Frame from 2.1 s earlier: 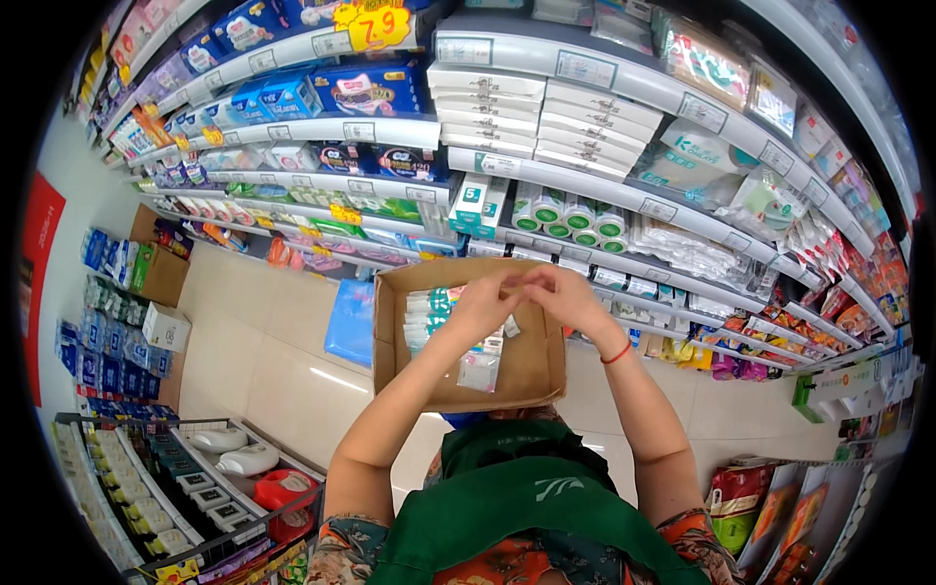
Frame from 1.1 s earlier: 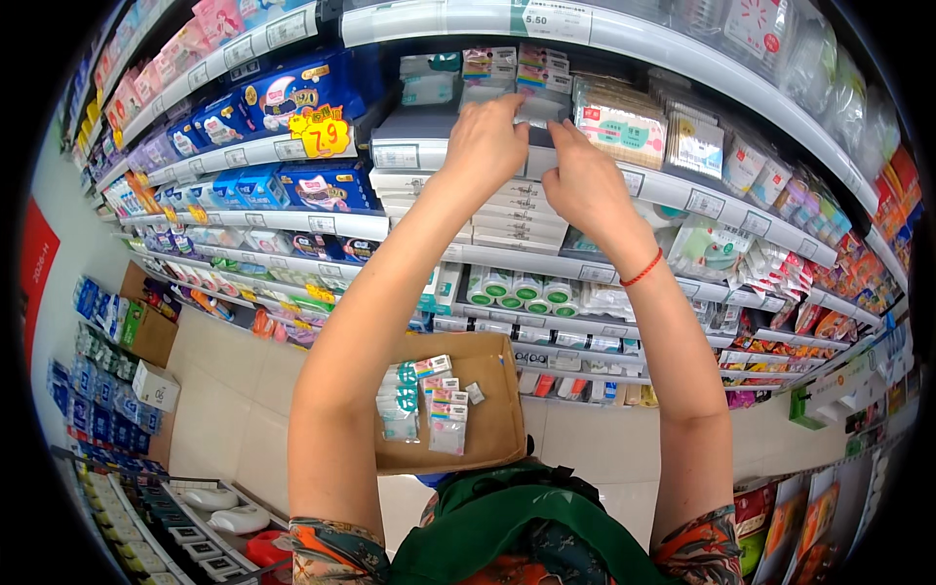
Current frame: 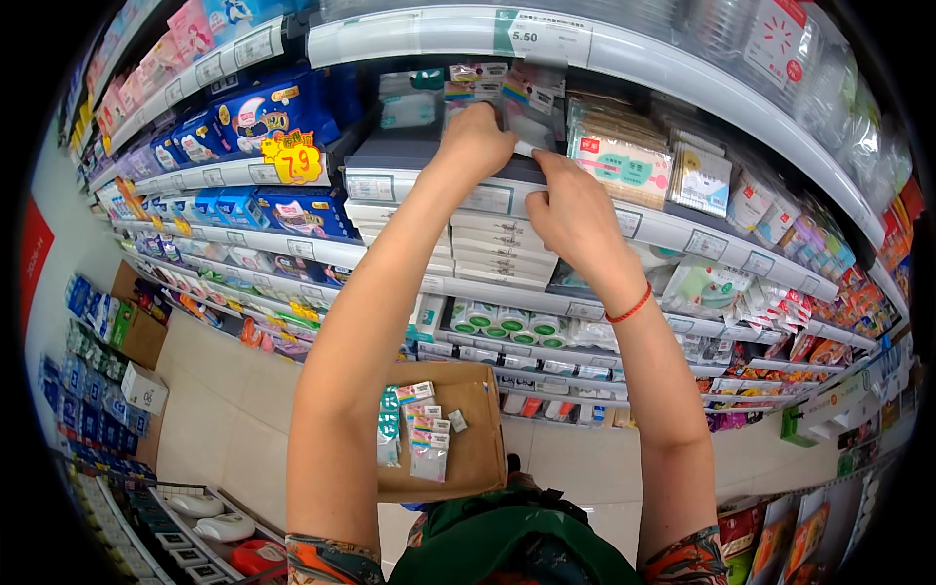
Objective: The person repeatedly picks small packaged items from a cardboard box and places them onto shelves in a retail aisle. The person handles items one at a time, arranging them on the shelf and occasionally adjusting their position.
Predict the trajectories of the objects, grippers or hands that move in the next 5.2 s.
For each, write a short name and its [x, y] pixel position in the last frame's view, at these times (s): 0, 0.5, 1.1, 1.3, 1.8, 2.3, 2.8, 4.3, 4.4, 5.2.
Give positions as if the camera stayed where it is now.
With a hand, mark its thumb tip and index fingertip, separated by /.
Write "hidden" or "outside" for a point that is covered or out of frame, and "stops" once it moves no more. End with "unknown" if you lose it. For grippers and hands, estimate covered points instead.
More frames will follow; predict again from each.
clear packet with colorful header card: [531, 117] [520, 125] [464, 270] [442, 329] [428, 422] [436, 451] [435, 460] [425, 463] stops
left hand: [513, 139]/[492, 118] [497, 146]/[489, 127] [441, 318]/[423, 257] [423, 369]/[404, 317] [416, 437]/[405, 414] [426, 459]/[415, 446] [427, 462]/[416, 452] [586, 185]/[566, 142] [584, 184]/[566, 142] [582, 156]/[568, 118]
right hand: [543, 193]/[544, 164] [537, 167]/[545, 161] [496, 302]/[503, 273] [470, 350]/[472, 324] [448, 427]/[450, 417] [447, 465]/[451, 456] [451, 461]/[456, 453] [638, 211]/[653, 187] [638, 210]/[652, 186] [654, 198]/[671, 167]

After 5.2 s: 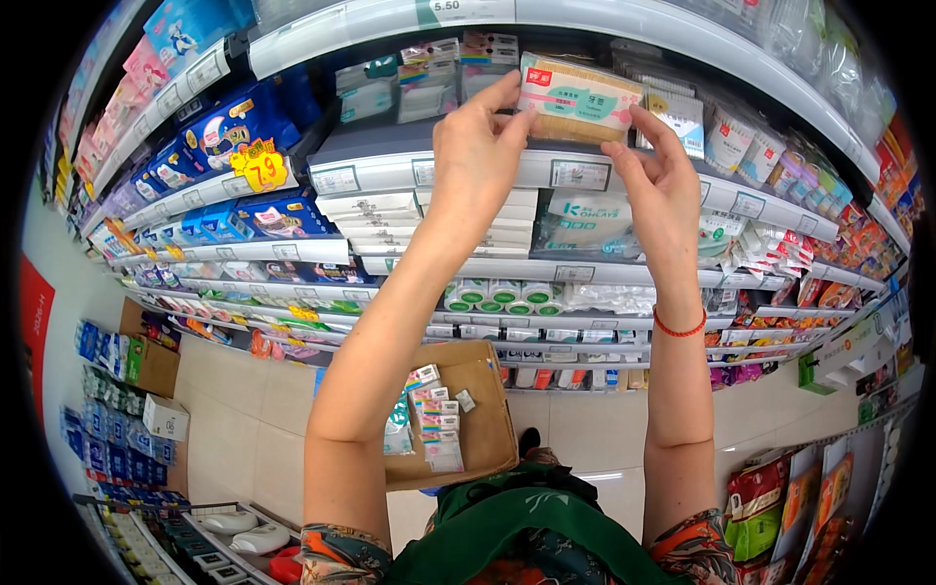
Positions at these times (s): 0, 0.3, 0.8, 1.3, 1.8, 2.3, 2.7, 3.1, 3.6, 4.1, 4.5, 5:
wooden cotton swab pack: [579, 102] [555, 124] [466, 275] [464, 390] [481, 407] [475, 396] [476, 379] [472, 375] [471, 383] stops
left hand: [533, 114]/[515, 79] [502, 125]/[492, 113] [438, 306]/[425, 288] [462, 410]/[459, 406] [479, 422]/[481, 426] [472, 411]/[475, 411] [471, 405]/[463, 396] [468, 399]/[461, 387] [482, 365]/[477, 341] [550, 280]/[537, 231] [568, 175]/[544, 123] [544, 120]/[508, 85]
right hand: [617, 146]/[632, 113] [596, 174]/[610, 128] [505, 289]/[510, 252] [468, 377]/[467, 362] [479, 392]/[475, 387] [477, 388]/[472, 375] [475, 392]/[469, 378] [470, 396]/[466, 380] [491, 364]/[484, 342] [557, 276]/[555, 232] [610, 184]/[623, 136] [608, 163]/[620, 123]

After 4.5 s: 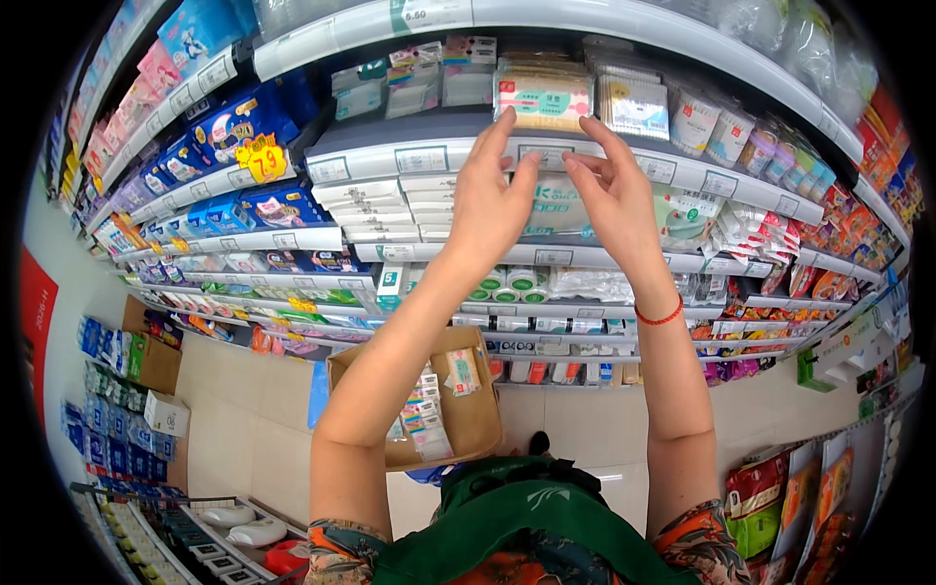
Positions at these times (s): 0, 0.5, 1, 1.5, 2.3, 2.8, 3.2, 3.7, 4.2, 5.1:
wooden cotton swab pack: [544, 101] [546, 104] [548, 101] [547, 95] [495, 169] [444, 252] [428, 309] [447, 360] [464, 379] [467, 386]
left hand: [533, 156]/[511, 112] [514, 110]/[484, 81] [512, 104]/[485, 79] [511, 90]/[484, 68] [451, 169]/[439, 160] [410, 267]/[405, 262] [408, 328]/[406, 327] [441, 383]/[438, 385] [464, 403]/[465, 403] [469, 401]/[471, 399]
right hand: [573, 163]/[585, 120] [574, 147]/[587, 111] [572, 149]/[583, 116] [578, 139]/[596, 105] [540, 196]/[555, 142] [487, 256]/[486, 214] [459, 300]/[456, 266] [460, 346]/[451, 328] [473, 369]/[463, 356] [473, 384]/[467, 372]

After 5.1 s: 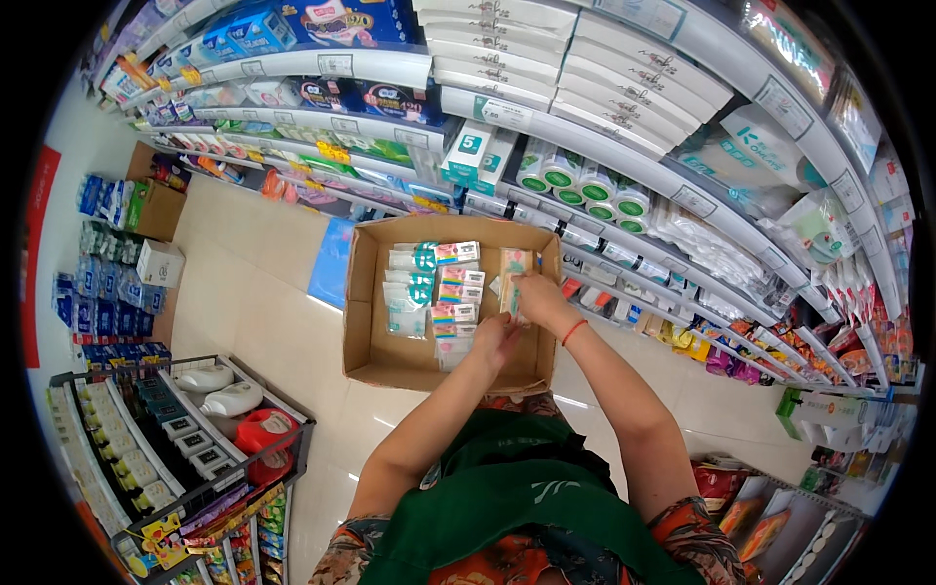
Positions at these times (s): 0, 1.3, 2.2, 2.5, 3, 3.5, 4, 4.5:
wooden cotton swab pack: [790, 45] [790, 45] [795, 39] [810, 40] [704, 113] [529, 260] [515, 299] [514, 296]
left hand: [507, 313]/[508, 309] [807, 80]/[779, 14] [757, 12]/outside [771, 10]/outside [632, 85]/[612, 29] [501, 278]/[491, 248] [508, 318]/[505, 312] [514, 325]/[498, 320]
right hand: [521, 297]/[516, 280] [821, 120]/[825, 86] [816, 96]/[816, 67] [829, 107]/[832, 80] [722, 183]/[754, 129] [563, 260]/[576, 229] [530, 285]/[529, 266] [522, 282]/[523, 270]

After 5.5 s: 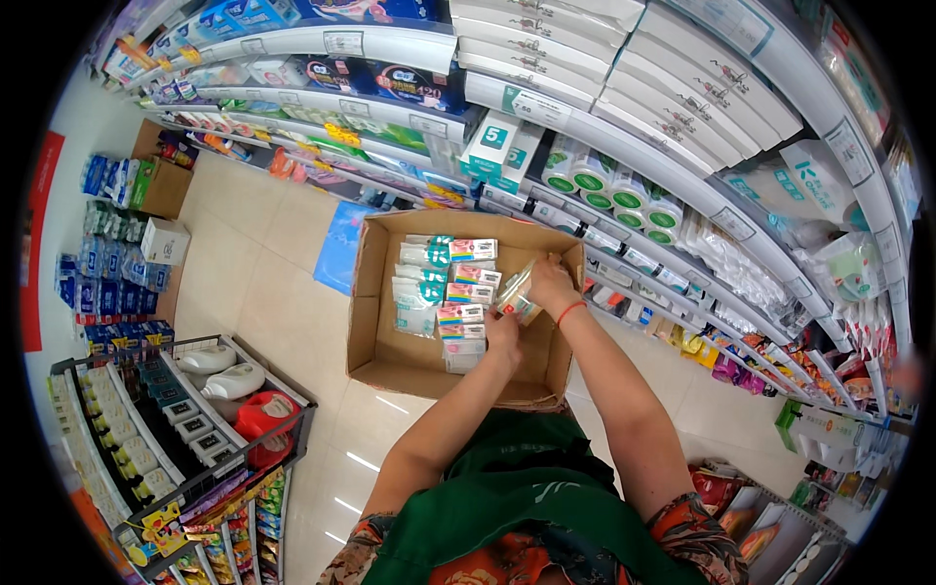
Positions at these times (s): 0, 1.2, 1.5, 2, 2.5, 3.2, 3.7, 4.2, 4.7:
wooden cotton swab pack: [519, 287] [526, 261] stops
left hand: [515, 311]/[501, 300] [508, 282]/[500, 253] [521, 290]/[518, 258] [610, 277]/[622, 229] [806, 241]/[827, 167] unknown
right hand: [535, 287]/[543, 259] [531, 292]/[550, 262] [535, 295]/[550, 266] [621, 277]/[640, 236] [829, 246]/[863, 206] [887, 150]/[876, 117] [879, 126]/[862, 97] [883, 133]/[869, 103] [892, 163]/[889, 132]

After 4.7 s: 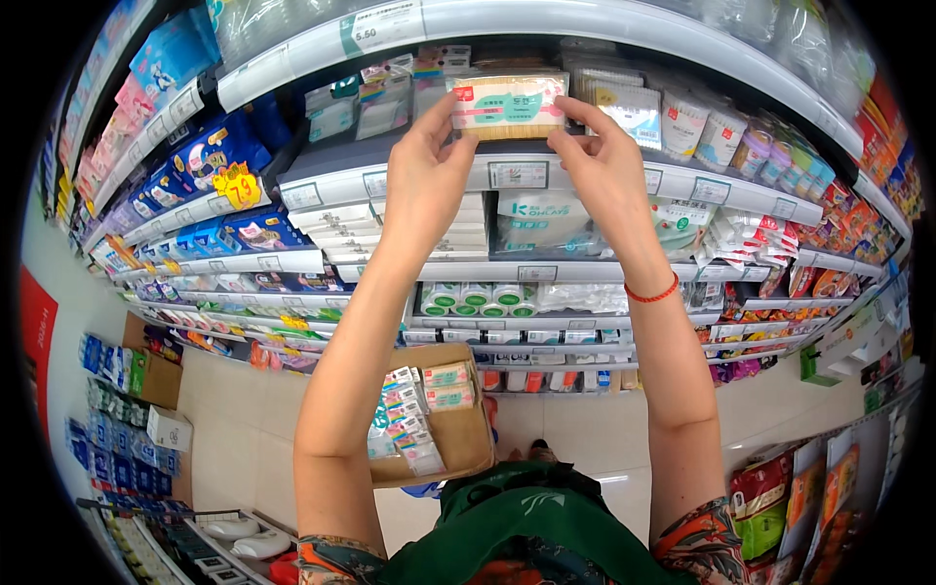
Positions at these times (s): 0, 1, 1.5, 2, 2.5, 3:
wooden cotton swab pack: [507, 107] [437, 308] [444, 393] [454, 405] stops
left hand: [474, 134]/[453, 97] [413, 346]/[399, 309] [428, 408]/[419, 387] [440, 419]/[433, 401] [444, 417]/[439, 399] [460, 398]/[455, 373]
right hand: [555, 136]/[560, 110] [465, 341]/[468, 307] [458, 413]/[462, 394] [461, 419]/[470, 404] [462, 418]/[471, 404] [462, 393]/[468, 372]

